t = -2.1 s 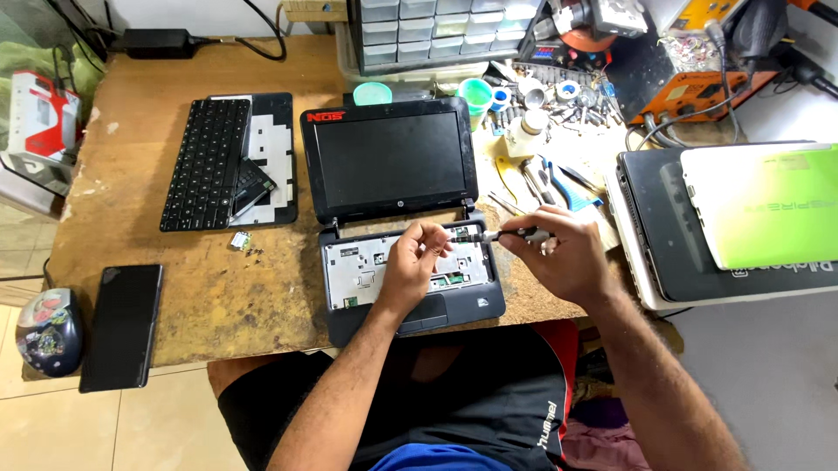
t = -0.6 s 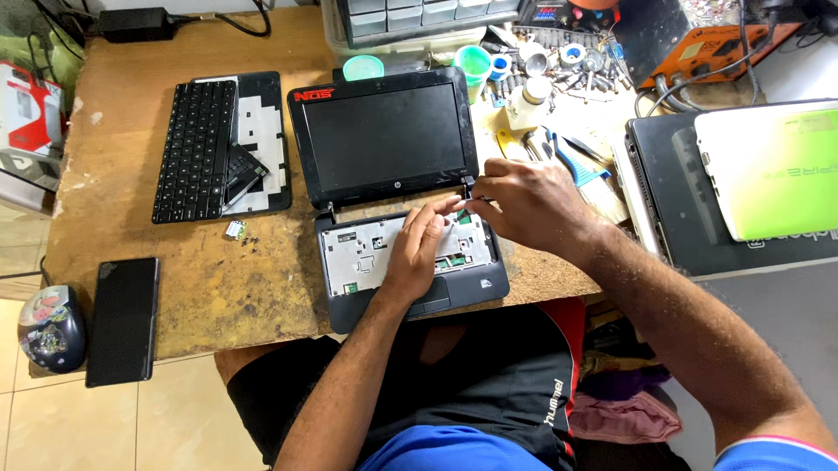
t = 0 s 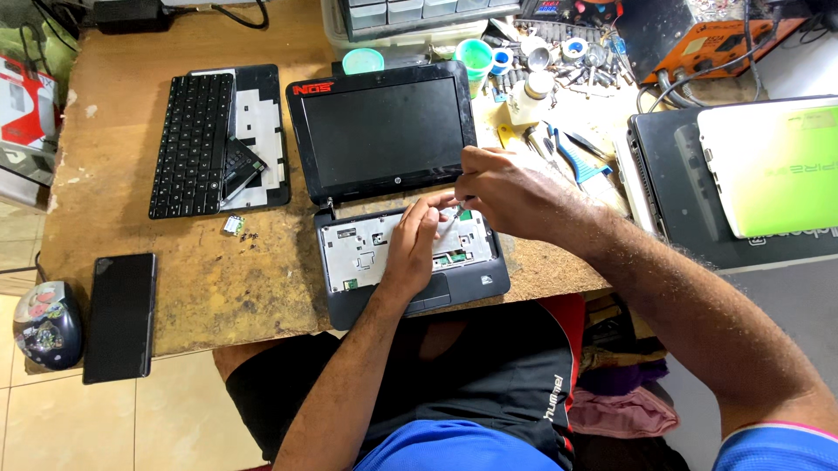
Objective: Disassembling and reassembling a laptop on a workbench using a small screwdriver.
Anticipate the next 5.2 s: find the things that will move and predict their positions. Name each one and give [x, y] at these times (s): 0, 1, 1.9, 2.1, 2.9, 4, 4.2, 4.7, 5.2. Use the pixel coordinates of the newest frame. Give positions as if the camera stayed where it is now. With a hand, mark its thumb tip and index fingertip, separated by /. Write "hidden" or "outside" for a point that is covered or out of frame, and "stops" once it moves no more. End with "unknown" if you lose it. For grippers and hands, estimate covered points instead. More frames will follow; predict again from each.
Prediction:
small black and silver screwdriver: [462, 207] [462, 185] [456, 216] [457, 218] [507, 205] [517, 224] stops
left hand: [433, 210]/[456, 195] [351, 249]/[366, 241] [294, 251]/[294, 257] [444, 239]/[427, 245] [441, 215]/[446, 228] [461, 230]/[459, 237] [458, 227]/[458, 234] [452, 230]/[460, 206] [439, 231]/[462, 208]
right hand: [468, 205]/[463, 200] [451, 194]/[452, 184] [455, 200]/[444, 185] [460, 199]/[452, 189] [506, 203]/[507, 196] [519, 223]/[522, 213] [515, 221]/[513, 214] [514, 219]/[518, 216] [508, 220]/[516, 217]

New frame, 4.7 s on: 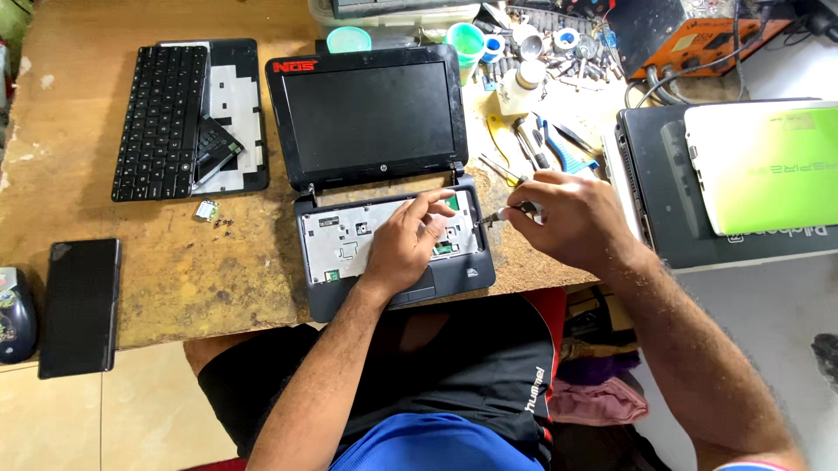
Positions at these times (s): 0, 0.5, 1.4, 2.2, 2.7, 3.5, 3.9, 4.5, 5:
small black and silver screwdriver: [508, 213] [503, 213] [511, 204] [503, 201] [496, 207] [487, 217] [486, 215] [505, 212] [532, 225]
left hand: [443, 219]/[451, 195] [429, 220]/[453, 197] [329, 221]/[333, 208] [189, 235]/[190, 244] [458, 213]/[447, 224] [474, 230]/[466, 232] [472, 227]/[464, 231] [466, 220]/[460, 237] [475, 237]/[470, 232]
right hand: [506, 209]/[511, 206] [500, 210]/[508, 207] [499, 208]/[493, 189] [502, 216]/[485, 158] [495, 216]/[482, 183] [494, 201]/[481, 193] [489, 200]/[485, 192] [502, 211]/[502, 207] [532, 221]/[533, 215]

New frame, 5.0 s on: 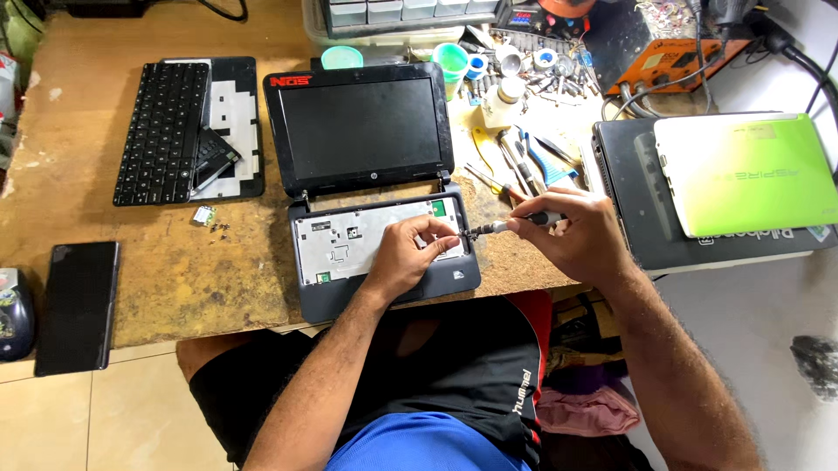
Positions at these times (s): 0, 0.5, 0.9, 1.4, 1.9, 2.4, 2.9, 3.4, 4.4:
small black and silver screwdriver: [511, 225] [507, 221] [501, 235] [484, 242] [478, 244] [474, 240] [486, 231] [484, 229] [462, 228]
left hand: [460, 239]/[455, 234] [458, 231]/[454, 231] [471, 244]/[470, 211] [446, 271]/[479, 235] [447, 270]/[477, 239] [480, 270]/[481, 226] [487, 245]/[487, 228] [473, 250]/[468, 208] [461, 262]/[460, 228]
right hand: [511, 221]/[511, 215] [509, 221]/[506, 213] [499, 226]/[502, 226] [485, 236]/[493, 238] [477, 239]/[476, 238] [479, 246]/[453, 211] [485, 239]/[466, 201] [477, 234]/[473, 226] [467, 237]/[457, 229]

